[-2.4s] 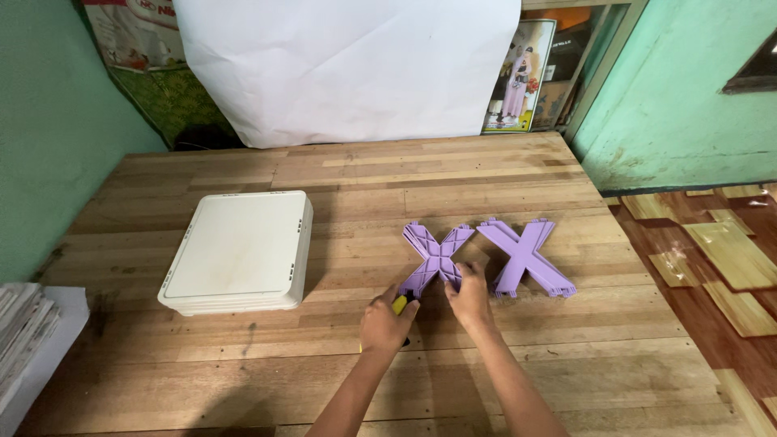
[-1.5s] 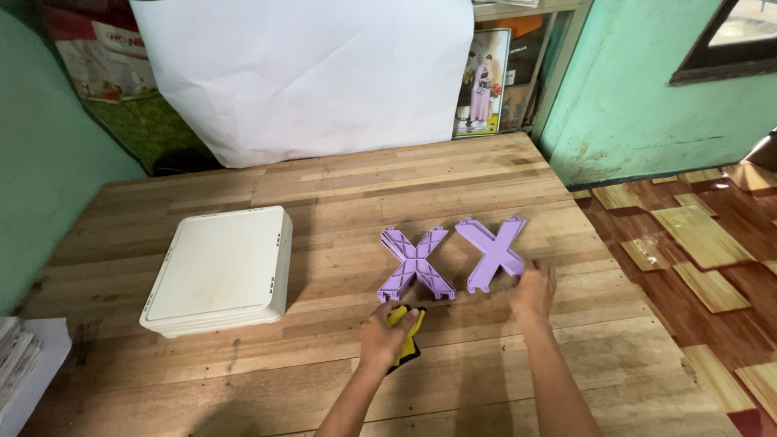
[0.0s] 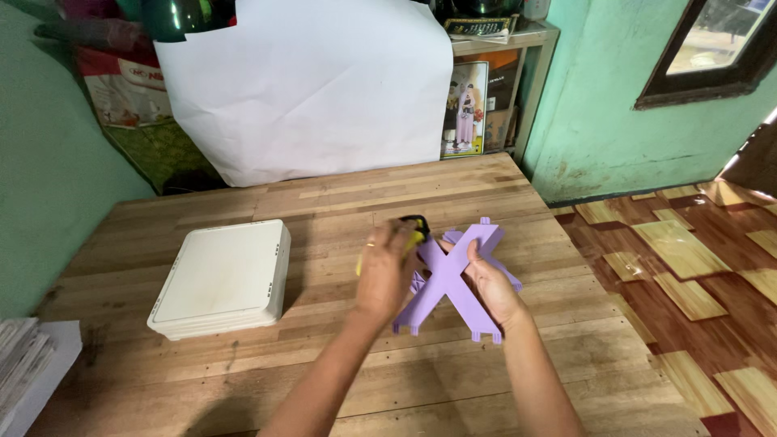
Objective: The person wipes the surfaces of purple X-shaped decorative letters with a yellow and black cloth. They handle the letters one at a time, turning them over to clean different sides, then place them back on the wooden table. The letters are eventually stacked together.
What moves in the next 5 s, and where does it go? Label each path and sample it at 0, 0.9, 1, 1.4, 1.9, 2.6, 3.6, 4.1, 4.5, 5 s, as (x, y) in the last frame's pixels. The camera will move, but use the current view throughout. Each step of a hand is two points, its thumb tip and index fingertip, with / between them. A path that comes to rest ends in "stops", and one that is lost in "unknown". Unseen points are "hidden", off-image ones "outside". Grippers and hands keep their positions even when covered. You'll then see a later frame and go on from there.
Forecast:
yellow and black cloth: (407, 237) (420, 256) (411, 245) (421, 269) (420, 268) (416, 247) (426, 249) (406, 298) (430, 330) (394, 323)
purple X-shaped piece: (447, 274) (453, 266) (448, 272) (453, 267) (451, 266) (436, 282) (452, 273) (475, 258) (452, 256) (399, 250)
left hand: (400, 250)/(413, 225) (441, 285)/(455, 264) (421, 264)/(439, 243) (440, 296)/(455, 274) (434, 302)/(454, 279) (434, 271)/(447, 247) (448, 273)/(463, 249) (427, 319)/(439, 298) (462, 327)/(437, 302) (375, 297)/(385, 290)
right hand: (475, 242)/(436, 245) (491, 233)/(441, 237) (489, 235)/(439, 240) (488, 236)/(438, 243) (493, 233)/(442, 240) (464, 241)/(431, 239) (485, 240)/(450, 243) (522, 233)/(472, 232) (454, 239)/(455, 233) (415, 278)/(427, 251)

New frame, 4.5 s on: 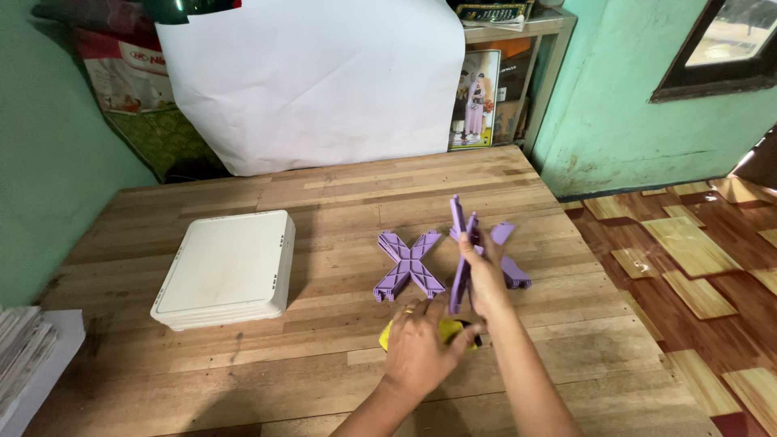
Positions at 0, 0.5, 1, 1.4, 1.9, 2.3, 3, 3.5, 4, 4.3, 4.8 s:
yellow and black cloth: (439, 328) (400, 318) (382, 313) (384, 315) (384, 318) (390, 322) (420, 325) (413, 309) (382, 315) (416, 226) (449, 308)
purple X-shaped piece: (463, 252) (407, 245) (393, 247) (396, 251) (395, 254) (407, 258) stops
purple X-shaped piece: (505, 259) (505, 259) (505, 259) (505, 259) (505, 259) (505, 259) (493, 233) (448, 225) (482, 250) (450, 263) (463, 254)
left hand: (473, 325)/(446, 299) (381, 291)/(391, 285) (388, 296)/(364, 277) (389, 295)/(369, 281) (390, 299)/(367, 281) (389, 303)/(358, 289) (414, 291)/(411, 289) (411, 272)/(419, 275) (390, 282)/(389, 279) (418, 236)/(415, 215) (472, 329)/(486, 311)
right hand: (464, 235)/(464, 228) (422, 273)/(435, 246) (414, 275)/(424, 261) (416, 281)/(426, 268) (412, 284)/(428, 271) (483, 263)/(490, 252) (507, 264)/(522, 249) (465, 264)/(471, 251) (510, 230)/(471, 224) (484, 236)/(443, 234) (504, 230)/(455, 224)

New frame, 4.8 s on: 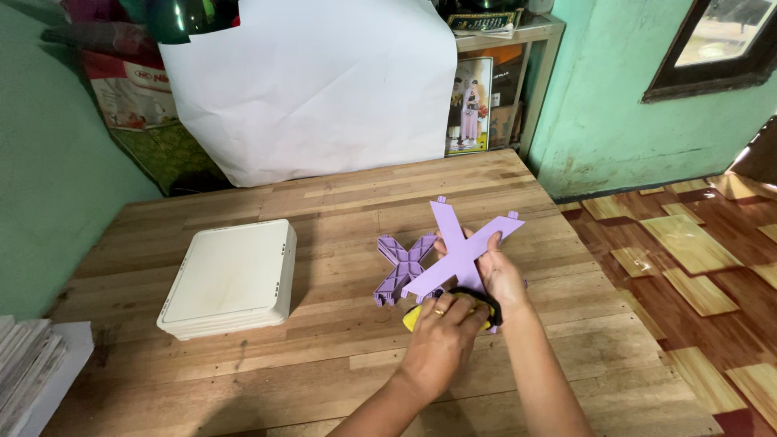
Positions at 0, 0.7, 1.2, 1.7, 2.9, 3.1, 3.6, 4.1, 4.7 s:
yellow and black cloth: (447, 308) (400, 229) (446, 310) (429, 245) (408, 281) (418, 256) (422, 260) (404, 294) (455, 321)
purple X-shaped piece: (461, 256) (443, 268) (465, 257) (447, 287) (462, 260) (447, 288) (457, 271) (475, 259) (470, 259)
left hand: (470, 329)/(483, 311) (412, 236)/(421, 224) (469, 335)/(483, 315) (448, 256)/(456, 237) (427, 299)/(441, 275) (439, 272)/(450, 251) (442, 279)/(457, 257) (432, 309)/(439, 288) (487, 337)/(474, 307)
right hand: (500, 231)/(452, 226) (476, 240)/(435, 239) (512, 230)/(448, 233) (474, 248)/(443, 243) (505, 239)/(456, 233) (471, 246)/(442, 246) (491, 240)/(448, 238) (527, 233)/(467, 227) (507, 236)/(470, 231)

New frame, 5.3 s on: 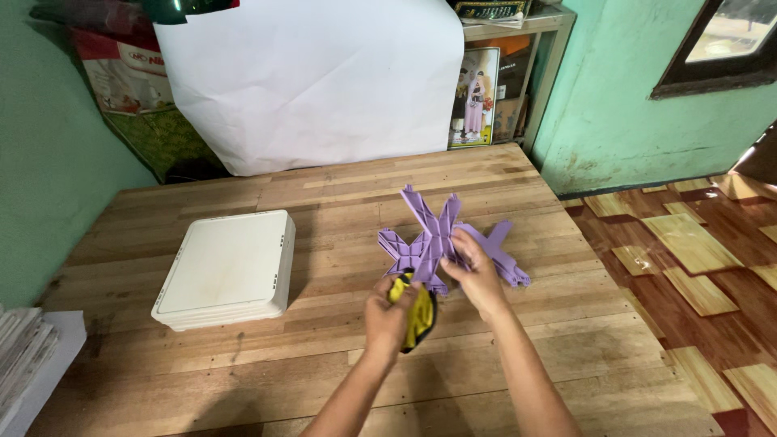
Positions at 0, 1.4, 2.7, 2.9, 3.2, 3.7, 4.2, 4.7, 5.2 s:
yellow and black cloth: (415, 313) (351, 314) (396, 315) (416, 318) (430, 306) (422, 328) (395, 229) (441, 286) (386, 234)
purple X-shaped piece: (436, 235) (395, 252) (407, 260) stops
purple X-shaped piece: (492, 249) (492, 249) (487, 255) (491, 248) (459, 226) (479, 259) (454, 265) (452, 262) (448, 268)
left hand: (416, 283)/(416, 283) (383, 296)/(368, 285) (407, 287)/(391, 284) (426, 287)/(411, 285) (435, 267)/(433, 276) (438, 304)/(438, 306) (398, 242)/(397, 217) (459, 324)/(483, 300) (403, 255)/(419, 233)
right hand: (441, 260)/(454, 229) (414, 282)/(420, 263) (506, 276)/(514, 266) (509, 261)/(519, 251) (481, 250)/(490, 233) (503, 239)/(476, 231) (478, 242)/(451, 238) (480, 239)/(446, 238) (475, 243)/(443, 241)

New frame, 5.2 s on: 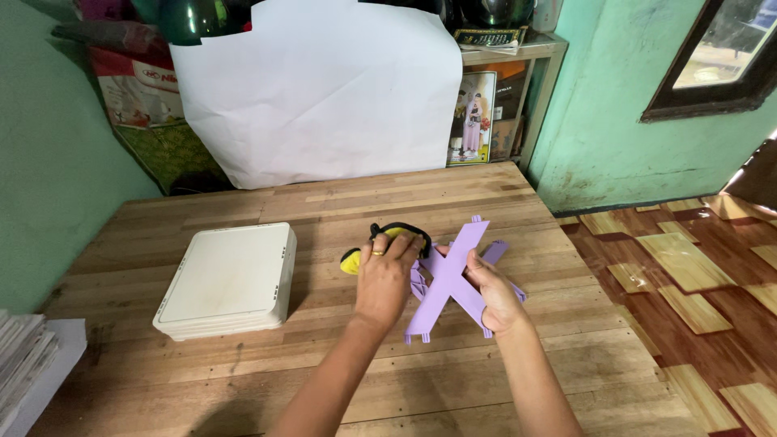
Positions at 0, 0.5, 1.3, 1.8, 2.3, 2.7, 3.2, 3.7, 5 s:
yellow and black cloth: (388, 242) (437, 291) (421, 235) (414, 293) (422, 247) (426, 254) (400, 290) (407, 309) (366, 343)
purple X-shaped piece: (448, 276) (451, 268) (441, 295) (479, 263) (453, 287) (459, 288) (467, 264) (463, 258) (396, 263)
left hand: (404, 262)/(420, 241) (453, 328)/(475, 308) (443, 254)/(452, 228) (433, 321)/(453, 294) (453, 272)/(461, 243) (453, 277)/(465, 250) (423, 314)/(435, 287) (448, 328)/(445, 284) (384, 310)/(364, 295)
right hand: (473, 251)/(443, 250) (475, 248)/(442, 248) (483, 247)/(437, 251) (518, 237)/(470, 232) (478, 247)/(438, 248) (494, 246)/(445, 248) (501, 240)/(459, 240) (467, 244)/(458, 231) (410, 292)/(415, 271)

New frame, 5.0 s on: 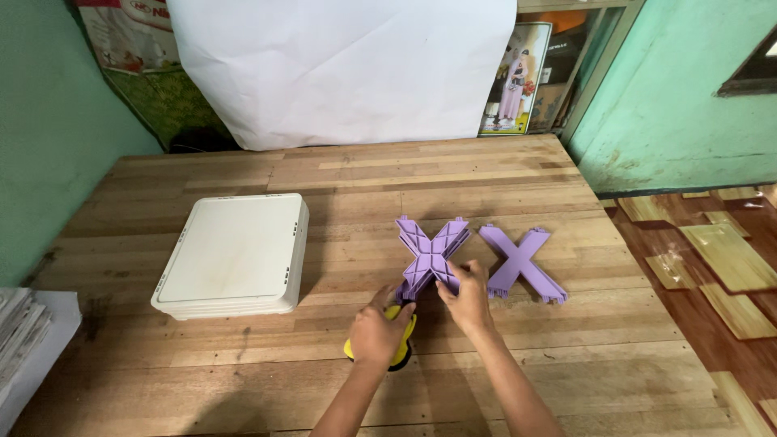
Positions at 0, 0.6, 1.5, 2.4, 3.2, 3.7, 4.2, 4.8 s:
yellow and black cloth: (391, 340) (382, 331) (411, 327) (448, 328) (445, 231) (488, 294) (454, 250) (449, 256)
purple X-shaped piece: (431, 255) (424, 248) (514, 311) stops
purple X-shaped piece: (518, 259) (518, 259) (518, 257) (488, 242) (487, 269) (499, 254) (496, 265) (494, 265)
left hand: (413, 305)/(389, 286) (414, 308)/(403, 291) (427, 300)/(409, 287) (443, 283)/(451, 287) (463, 254)/(477, 227) (501, 338)/(530, 314) (473, 283)/(495, 260) (463, 287)/(490, 263)
right hand: (440, 283)/(447, 261) (443, 283)/(451, 262) (535, 296)/(547, 283) (520, 273)/(512, 251) (527, 251)/(490, 237) (545, 244)/(500, 230) (543, 252)/(494, 236) (547, 252)/(500, 227)

